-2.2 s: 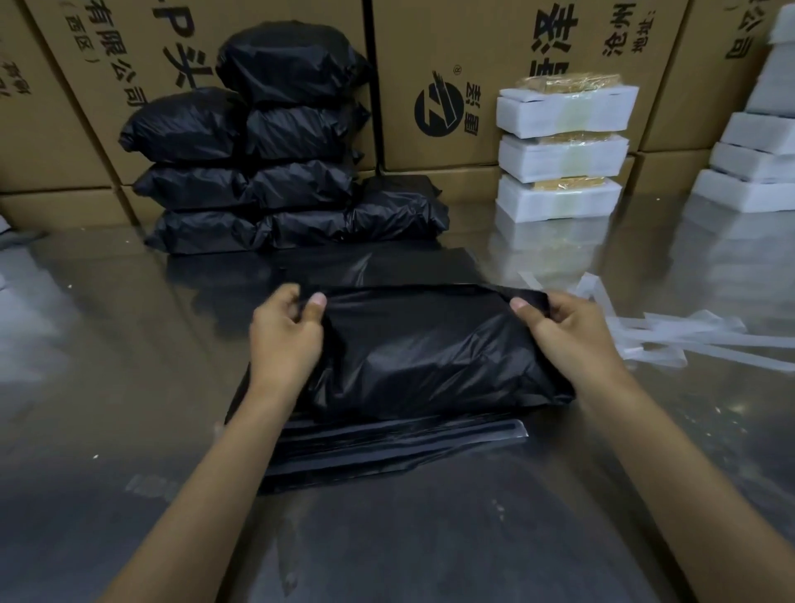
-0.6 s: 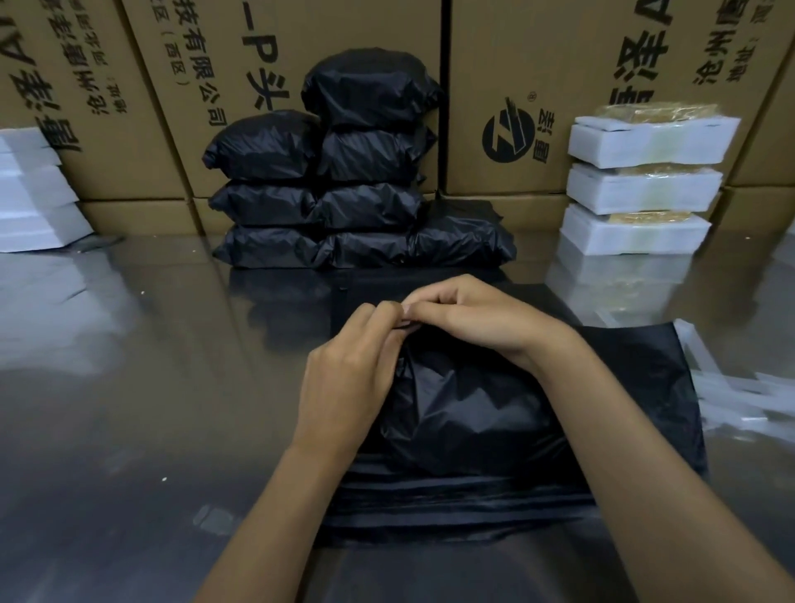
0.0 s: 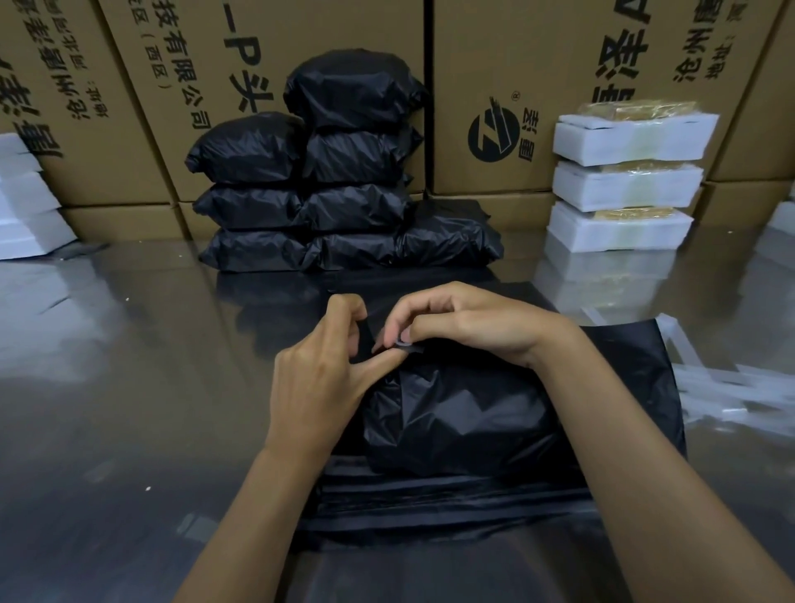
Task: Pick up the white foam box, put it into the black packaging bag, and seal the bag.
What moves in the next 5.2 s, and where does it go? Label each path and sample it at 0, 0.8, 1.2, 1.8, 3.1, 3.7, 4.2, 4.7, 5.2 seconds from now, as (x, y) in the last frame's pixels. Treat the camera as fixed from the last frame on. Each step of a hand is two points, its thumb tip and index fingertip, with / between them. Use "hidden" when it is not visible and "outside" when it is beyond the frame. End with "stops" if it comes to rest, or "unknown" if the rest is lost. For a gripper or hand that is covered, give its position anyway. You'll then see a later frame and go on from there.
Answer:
black packaging bag: (484, 400) (490, 392) (481, 389) (508, 386) (530, 391) (525, 390) (516, 391) stops
translucent adhesive liner strip: (400, 344) (427, 289) (463, 282) (530, 288) (680, 354) (680, 348) hidden hidden hidden
left hand: (407, 345)/(358, 316) (384, 326)/(354, 355) (372, 316)/(368, 340) (422, 361)/(395, 353) (599, 364)/(577, 318) (574, 350)/(586, 317) (579, 334)/(585, 318) (456, 285)/(416, 275) (479, 299)/(421, 291)
right hand: (405, 336)/(386, 348) (438, 263)/(428, 268) (480, 248)/(472, 253) (551, 262)/(543, 262) (649, 355)/(701, 315) (695, 329)/(732, 286) (706, 316)/(702, 295) (526, 315)/(543, 276) (527, 324)/(548, 283)

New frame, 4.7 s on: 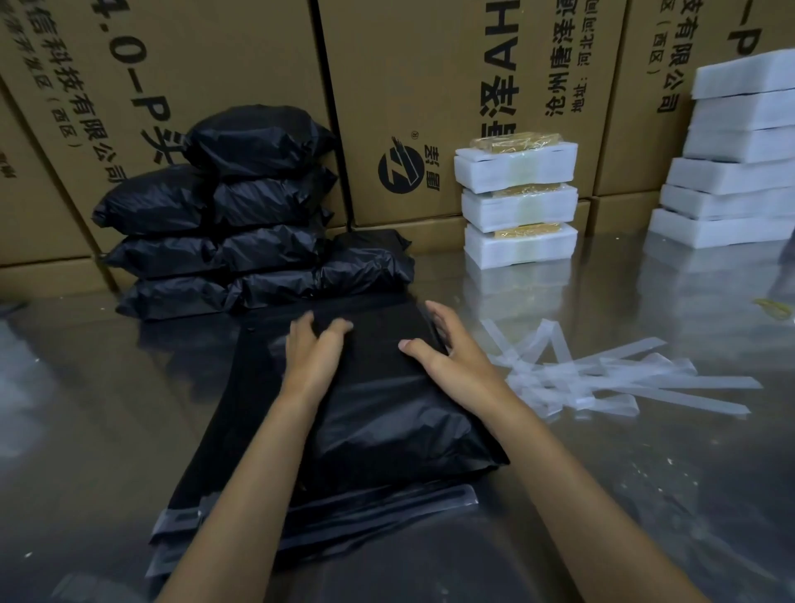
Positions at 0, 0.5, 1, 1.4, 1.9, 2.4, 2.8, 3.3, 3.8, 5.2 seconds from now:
black packaging bag: (391, 398) (392, 401) (393, 400) (384, 370) (389, 250) (348, 234) (355, 230) stops
white foam box with yellow packet: (517, 164) (517, 164) (517, 164) (517, 164) (517, 164) (517, 164) (517, 164) (519, 162) (510, 159) (491, 326)
left hand: (343, 315)/(314, 308) (359, 326)/(323, 322) (365, 326)/(360, 337) (336, 314)/(332, 306) (319, 299)/(338, 298) (340, 313)/(348, 308) (396, 327)/(399, 315) (403, 323)/(404, 314) (402, 322)/(404, 312) (368, 447)/(367, 420)
right hand: (397, 337)/(420, 299) (391, 345)/(425, 304) (401, 361)/(405, 329) (401, 328)/(413, 284) (427, 237)/(430, 243) (360, 222)/(379, 229) (442, 185)/(458, 206) (470, 144)/(476, 186) (500, 149)/(512, 171) (558, 339)/(529, 329)

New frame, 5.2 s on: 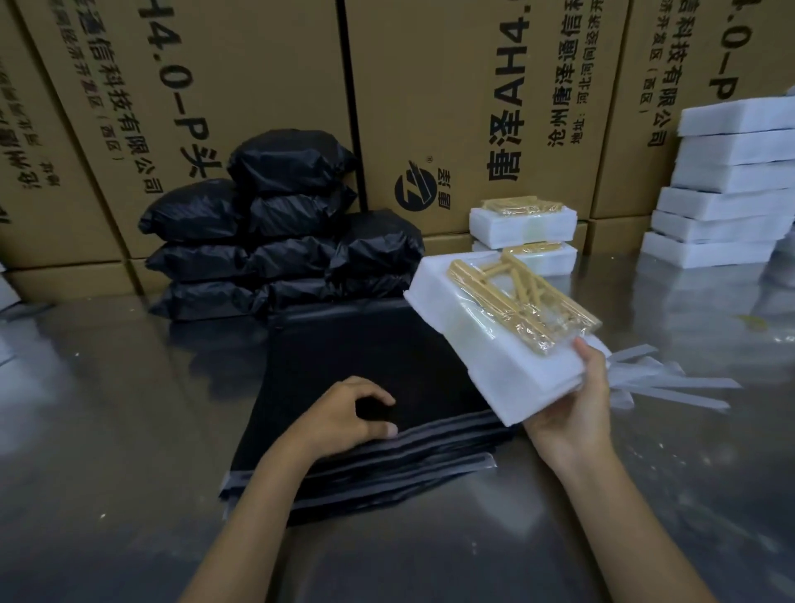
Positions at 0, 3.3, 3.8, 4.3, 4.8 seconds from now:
white foam box with yellow packet: (503, 329) hidden hidden (475, 378) (469, 370)
black packaging bag: (360, 373) (353, 385) (344, 377) (351, 378) (355, 367)
left hand: (398, 431)/(396, 408) (342, 393)/(368, 405) (370, 385)/(358, 326) (355, 394)/(365, 316) (396, 404)/(403, 325)

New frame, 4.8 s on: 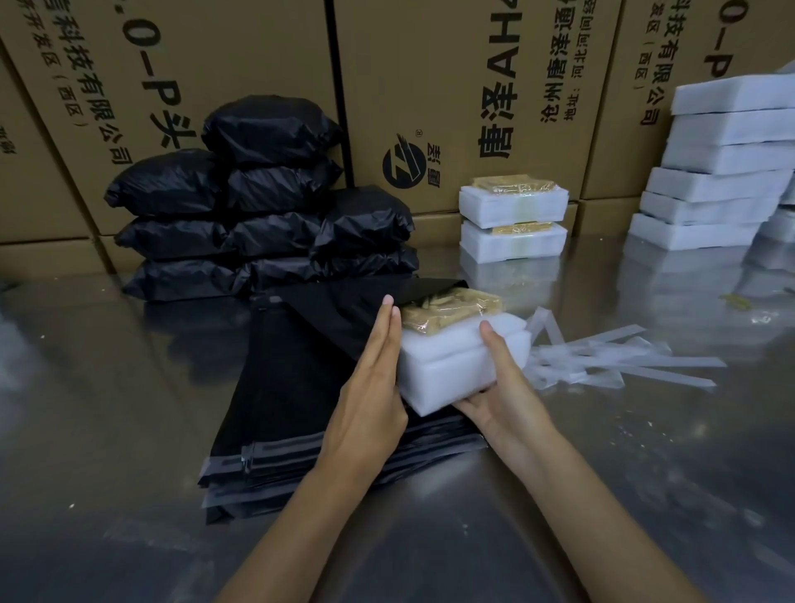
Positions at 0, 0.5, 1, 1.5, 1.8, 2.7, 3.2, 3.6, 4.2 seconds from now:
white foam box with yellow packet: (460, 351) (425, 341) (407, 339) (374, 353) (373, 354) (381, 348) (395, 345) (388, 348) (376, 338)
black packaging bag: (342, 348) (350, 334) (353, 329) (354, 327) (355, 322) (367, 321) (376, 318) (382, 318) (383, 314)
left hand: (384, 385)/(392, 303) (364, 375)/(365, 324) (355, 360)/(348, 318) (301, 357)/(294, 315) (286, 370)/(300, 324) (314, 360)/(289, 336) (325, 362)/(341, 356) (334, 365)/(346, 353) (316, 374)/(343, 358)
right hand: (479, 325)/(462, 329) (430, 359)/(431, 344) (423, 358)/(431, 372) (416, 373)/(393, 386) (406, 374)/(430, 420) (398, 366)/(404, 335) (370, 361)/(401, 365) (347, 369)/(385, 344) (340, 358)/(381, 325)

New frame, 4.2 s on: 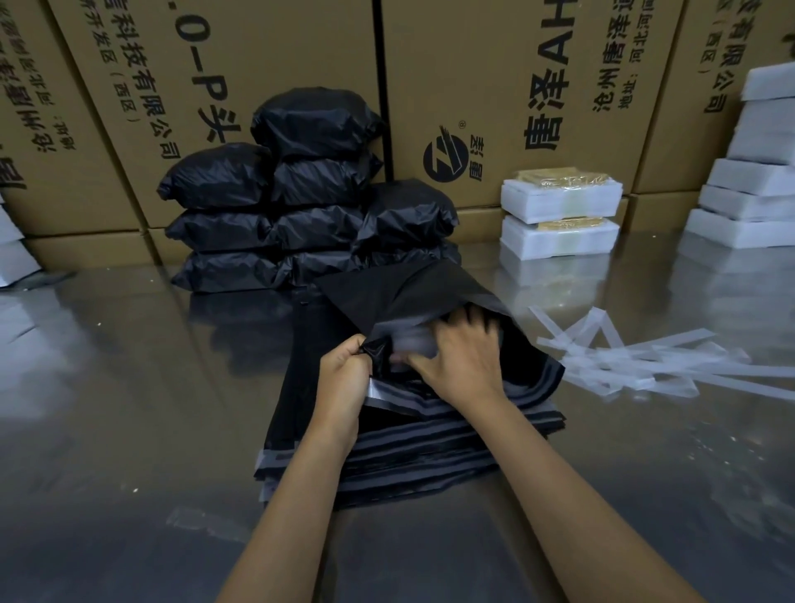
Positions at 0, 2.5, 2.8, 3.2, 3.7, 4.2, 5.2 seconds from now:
black packaging bag: (435, 311) (466, 342) (442, 346) (454, 357) (451, 357) (471, 399) (503, 375)
left hand: (367, 371)/(394, 355) (380, 342)/(383, 335) (340, 353)/(341, 347) (378, 334)/(343, 330) (372, 362)/(385, 346) (376, 408)/(405, 398) (369, 347)/(366, 367)

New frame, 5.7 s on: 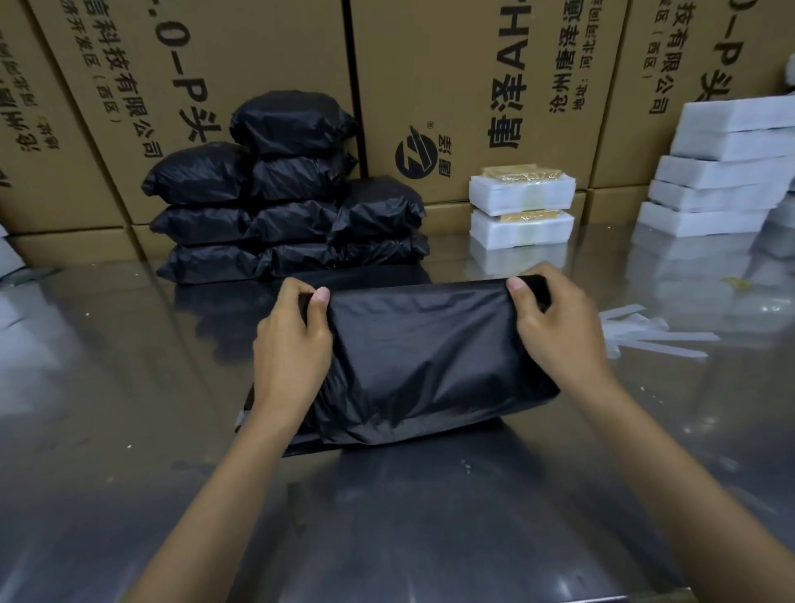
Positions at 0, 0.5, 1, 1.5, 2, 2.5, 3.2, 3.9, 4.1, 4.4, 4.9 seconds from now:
translucent adhesive liner strip: hidden hidden hidden hidden (334, 319) (342, 294) (411, 283) (452, 291) (484, 297) (518, 309) (532, 328)
left hand: (322, 286)/(320, 305) (344, 329)/(337, 355) (343, 341)/(343, 341) (330, 324)/(328, 328) (326, 323)/(307, 315) (336, 321)/(324, 304) (327, 323)/(327, 340) (343, 340)/(332, 351) (345, 353)/(326, 345) (356, 302)/(361, 285) (505, 332)/(487, 307)
right hand: (513, 276)/(514, 291) (479, 316)/(482, 345) (377, 247)/(385, 251) (330, 314)/(316, 315) (335, 320)/(325, 316) (349, 290)/(347, 289) (436, 253)/(433, 250) (475, 279)/(467, 275) (495, 298)/(488, 293) (525, 302)/(520, 300) (575, 308)/(569, 307)

